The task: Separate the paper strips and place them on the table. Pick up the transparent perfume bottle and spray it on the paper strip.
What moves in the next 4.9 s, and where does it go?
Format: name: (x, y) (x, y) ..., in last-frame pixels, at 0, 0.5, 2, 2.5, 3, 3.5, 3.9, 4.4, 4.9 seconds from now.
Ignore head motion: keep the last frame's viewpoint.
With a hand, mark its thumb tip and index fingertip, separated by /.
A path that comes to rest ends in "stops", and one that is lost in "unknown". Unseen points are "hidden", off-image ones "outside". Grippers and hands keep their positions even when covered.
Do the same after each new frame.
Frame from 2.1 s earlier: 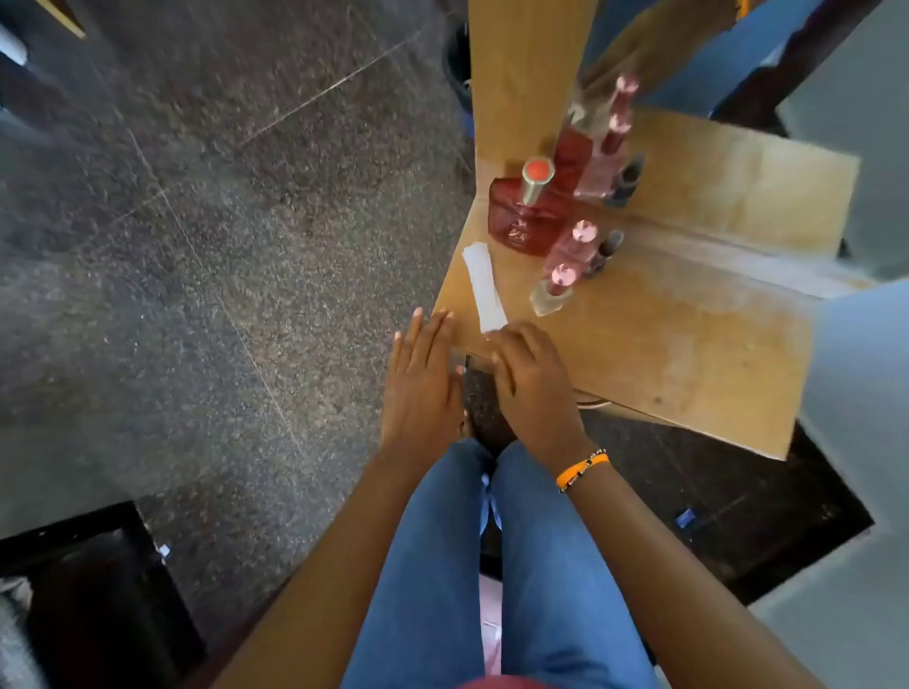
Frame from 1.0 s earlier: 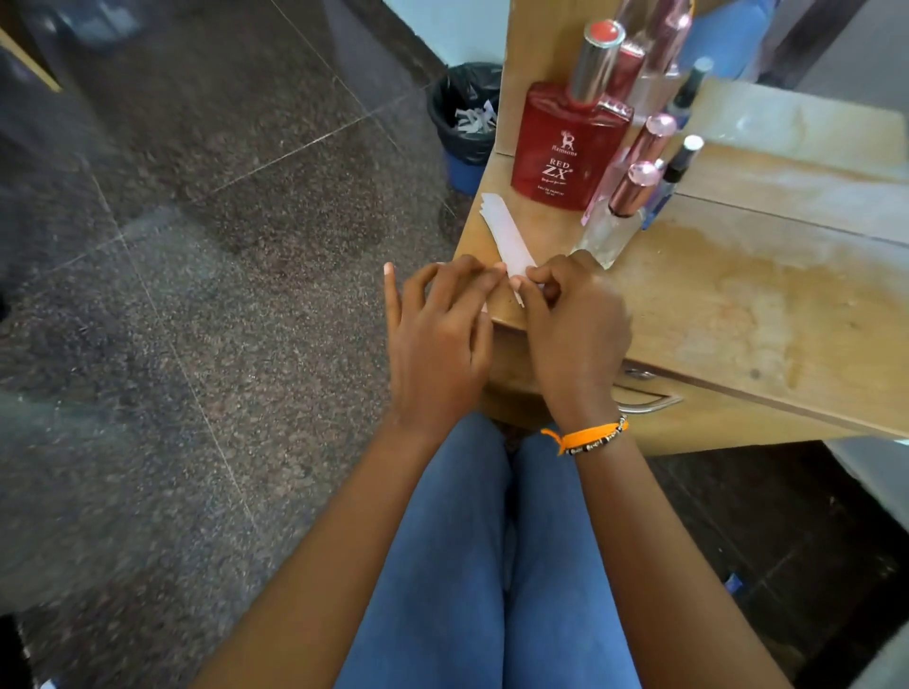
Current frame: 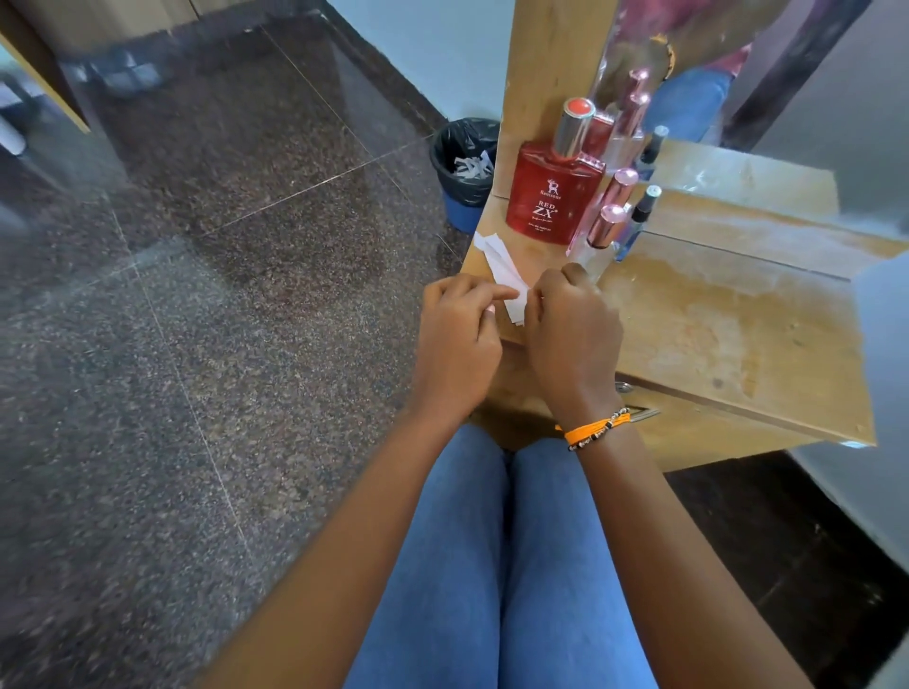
white paper strip: (507, 277) (560, 314) (665, 328) (665, 328) (665, 328) (665, 328) (665, 328) (671, 296) (665, 340)
transparent perfume bottle: (594, 257) (594, 257) (590, 264) (613, 279) (638, 311) (705, 322) (762, 326) (757, 334) (776, 362)
metallic pink bottle cap: (608, 224) (608, 224) (604, 226) (656, 235) (733, 338) hidden hidden hidden hidden
left hand: (483, 307)/(515, 287) (561, 312)/(565, 339) (610, 271)/(582, 241) (627, 291)/(614, 265) (650, 318)/(643, 286) (720, 323)/(724, 294) (676, 282)/(680, 280) (664, 289)/(665, 282) (677, 284)/(694, 272)
right hand: (552, 288)/(546, 290) (583, 345)/(590, 348) (635, 238)/(647, 229) (639, 245)/(648, 203) (720, 346)/(722, 323) (661, 346)/(726, 262) (714, 338)/(806, 275) (710, 349)/(802, 276) (746, 354)/(805, 272)

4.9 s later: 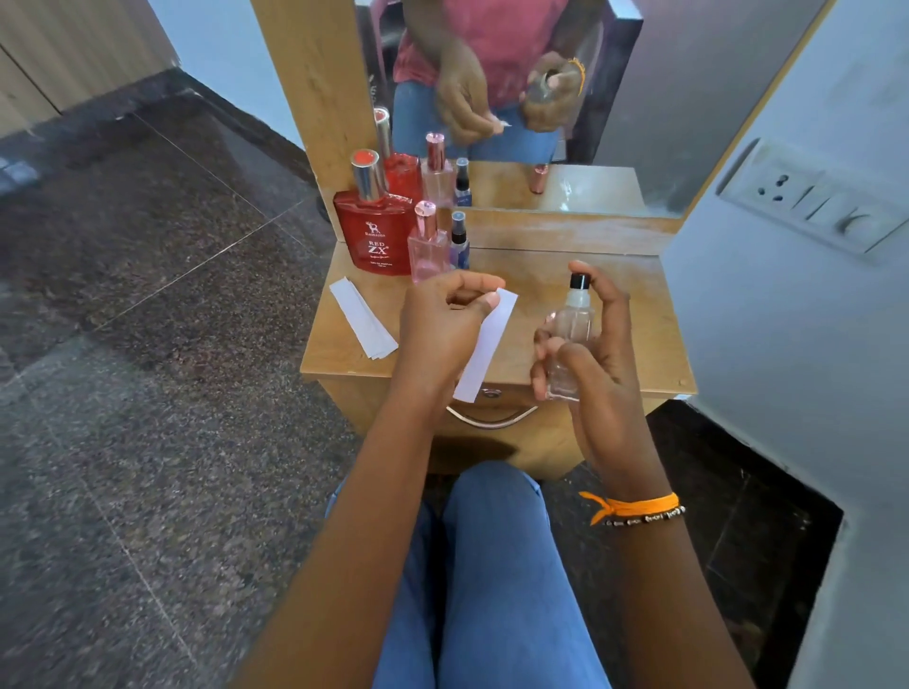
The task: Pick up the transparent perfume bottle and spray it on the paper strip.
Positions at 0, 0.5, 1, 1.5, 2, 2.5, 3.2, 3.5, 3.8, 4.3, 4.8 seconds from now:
white paper strip: (486, 345) (469, 362) (464, 370) (468, 372) (474, 364) (498, 331) (494, 331) (503, 319) stops
transparent perfume bottle: (570, 345) (548, 379) (523, 349) (512, 347) (524, 354) (546, 357) (546, 346) (552, 343) (547, 336) (511, 335) (496, 338)
metallic pink bottle cap: hidden hidden hidden hidden hidden hidden hidden hidden hidden (550, 330) (566, 285)
left hand: (492, 293)/(501, 279) (456, 315)/(484, 306) (471, 325)/(466, 293) (478, 332)/(465, 296) (478, 330)/(460, 292) (501, 305)/(485, 268) (488, 331)/(489, 310) (499, 320)/(495, 300) (499, 312)/(515, 299) (516, 355)/(506, 312) (506, 356)/(493, 314)
right hand: (547, 343)/(569, 264) (537, 341)/(523, 297) (488, 347)/(496, 297) (480, 361)/(476, 304) (492, 352)/(513, 304) (516, 353)/(540, 309) (519, 342)/(541, 297) (522, 338)/(545, 295) (533, 315)/(553, 275) (598, 307)/(589, 269) (553, 290)/(572, 259)

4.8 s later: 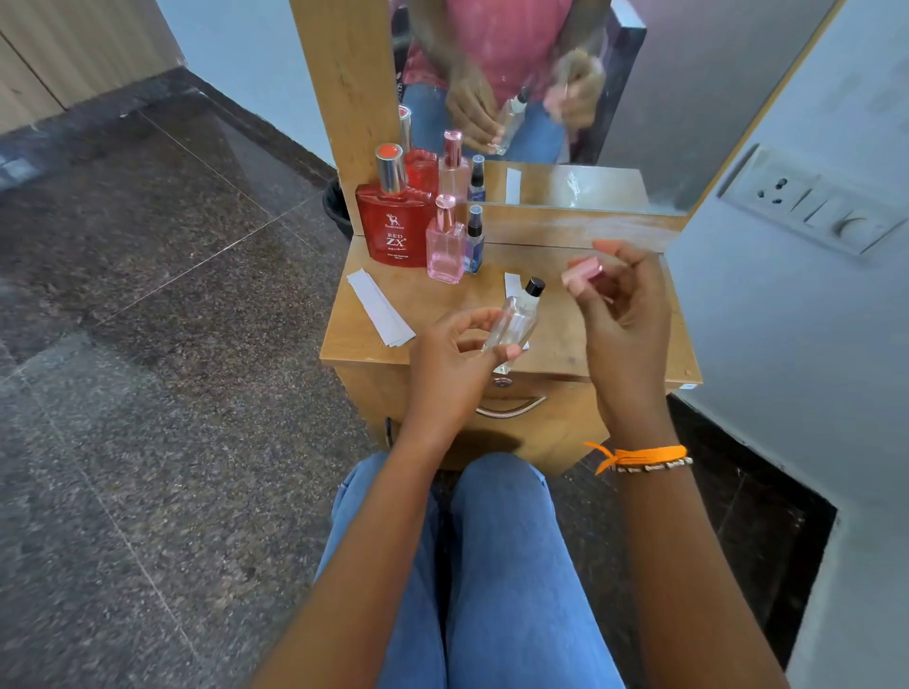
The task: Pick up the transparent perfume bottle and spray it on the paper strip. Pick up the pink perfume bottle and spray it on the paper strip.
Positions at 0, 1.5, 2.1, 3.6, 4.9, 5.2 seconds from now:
transparent perfume bottle: (513, 325) (535, 319) (541, 314) (507, 255) stops
metallic pink bottle cap: (582, 273) (560, 276) (571, 271) (525, 219) stops
left hand: (522, 343)/(510, 302) (541, 333)/(531, 286) (549, 331)/(531, 282) (463, 340)/(479, 330) (385, 353)/(386, 325) (386, 352)/(387, 325)
right hand: (569, 279)/(588, 249) (561, 282)/(568, 236) (547, 309)/(555, 274) (531, 269)/(536, 260) (374, 297)/(368, 290) (356, 295)/(368, 273)

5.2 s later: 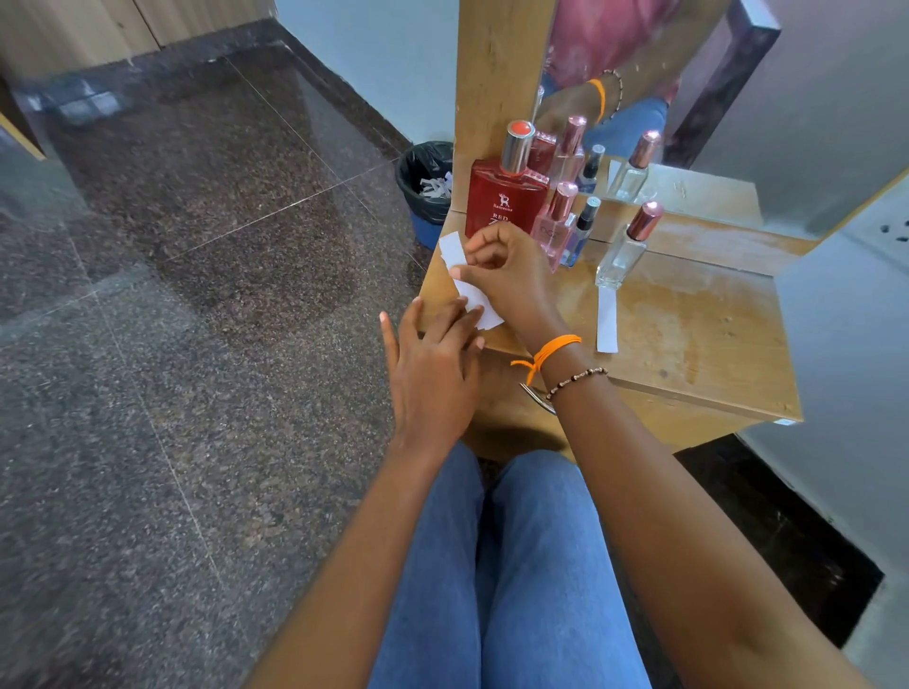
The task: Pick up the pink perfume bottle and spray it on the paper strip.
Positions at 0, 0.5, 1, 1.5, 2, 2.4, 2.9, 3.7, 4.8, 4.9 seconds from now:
white paper strip: (466, 277) (469, 281) (471, 279) (475, 280) (504, 283) (522, 309) (517, 309) (525, 310) (551, 324) (554, 325)
pink perfume bottle: (551, 237) (551, 237) (551, 237) (551, 237) (551, 237) (551, 237) (548, 242) (563, 317) (594, 333) (595, 339)
metallic pink bottle cap: (562, 200) (562, 200) (562, 200) (562, 200) (562, 200) (562, 200) (561, 201) (593, 265) (651, 339) (651, 333)
left hand: (474, 335)/(477, 307) (472, 335)/(471, 300) (473, 337)/(469, 299) (473, 337)/(470, 302) (469, 328)/(473, 290) (520, 298)/(508, 261) (516, 298)/(510, 290) (566, 310)/(557, 288) (595, 322)/(581, 305) (600, 327)/(583, 309)
right hand: (452, 272)/(469, 252) (465, 261)/(470, 259) (474, 253)/(475, 263) (482, 256)/(477, 243) (508, 257)/(514, 245) (546, 281)/(559, 266) (558, 226)/(566, 216) (571, 297)/(582, 288) (594, 316)/(624, 299) (604, 316)/(633, 307)

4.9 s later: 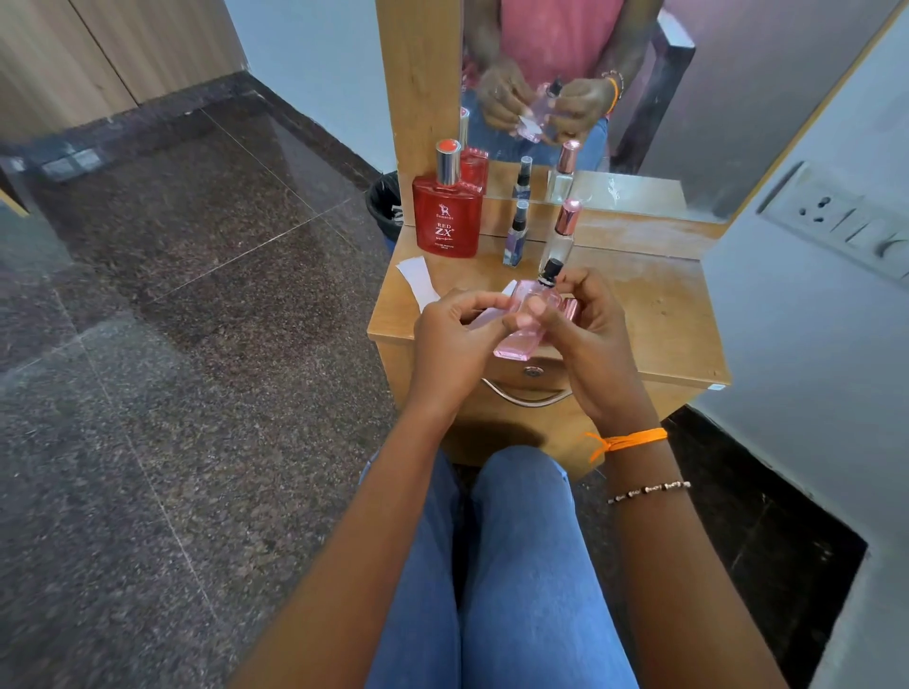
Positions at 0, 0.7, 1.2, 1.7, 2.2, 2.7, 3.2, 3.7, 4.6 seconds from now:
white paper strip: (490, 313) (514, 325) (511, 329) (507, 329) (547, 335) (609, 314) (607, 303) (596, 301) (596, 301)
pink perfume bottle: (527, 321) (581, 349) (569, 308) (568, 305) (622, 318) (658, 314) (647, 311) (647, 317) (590, 334)
metallic pink bottle cap: (568, 308) hidden hidden hidden (640, 315) (678, 310) (667, 308) (667, 309) (633, 273)
left hand: (529, 310)/(515, 297) (522, 306)/(514, 276) (523, 319)/(524, 297) (518, 318)/(517, 294) (537, 323)/(557, 311) (591, 319)/(598, 294) (588, 305)/(585, 288) (582, 296)/(595, 275) (585, 337)/(585, 303)
right hand: (529, 298)/(551, 287) (573, 307)/(565, 279) (541, 326)/(537, 274) (540, 322)/(537, 276) (594, 321)/(603, 275) (627, 313)/(641, 271) (613, 311)/(631, 269) (612, 304)/(638, 260) (624, 275)/(626, 241)

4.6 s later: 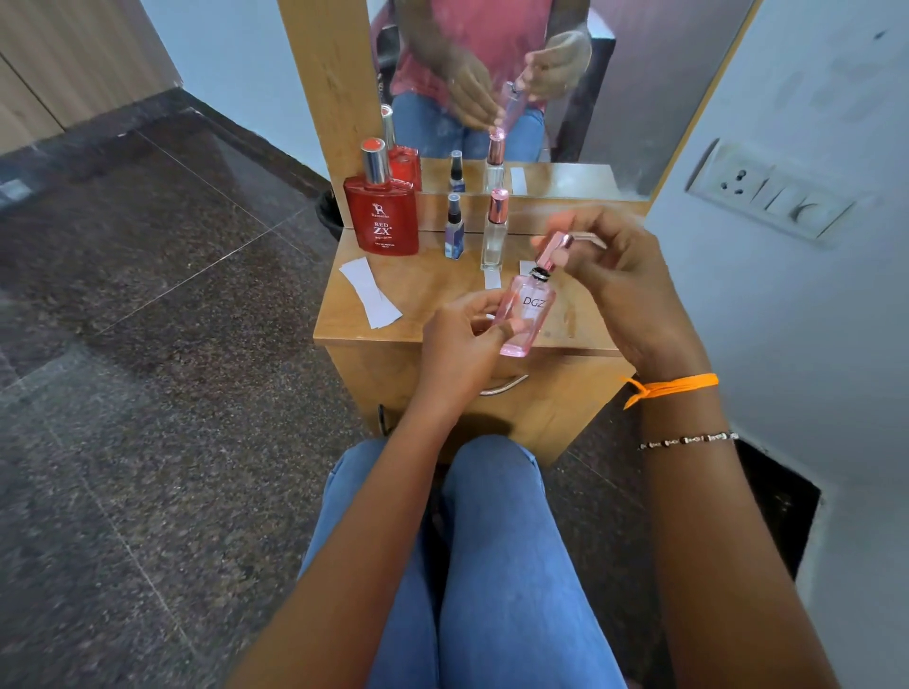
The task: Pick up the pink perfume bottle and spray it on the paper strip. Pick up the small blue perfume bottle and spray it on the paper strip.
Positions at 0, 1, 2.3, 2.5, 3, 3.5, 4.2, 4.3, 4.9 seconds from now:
pink perfume bottle: (524, 315) (522, 317) (538, 239) (533, 244) stops
metallic pink bottle cap: (554, 251) (536, 266) (550, 197) (543, 207) stops
left hand: (522, 318)/(519, 286) (520, 313)/(511, 278) (514, 300)/(521, 287) (509, 298)/(520, 287) (482, 299)/(493, 292) (355, 325)/(369, 301) stops
right hand: (549, 255)/(546, 222) (532, 270)/(543, 247) (547, 244)/(549, 217) (540, 251)/(543, 224) (551, 271)/(562, 255) (389, 277)/(382, 275) (372, 285)/(361, 272) (368, 286)/(358, 271) (368, 269)/(367, 263)

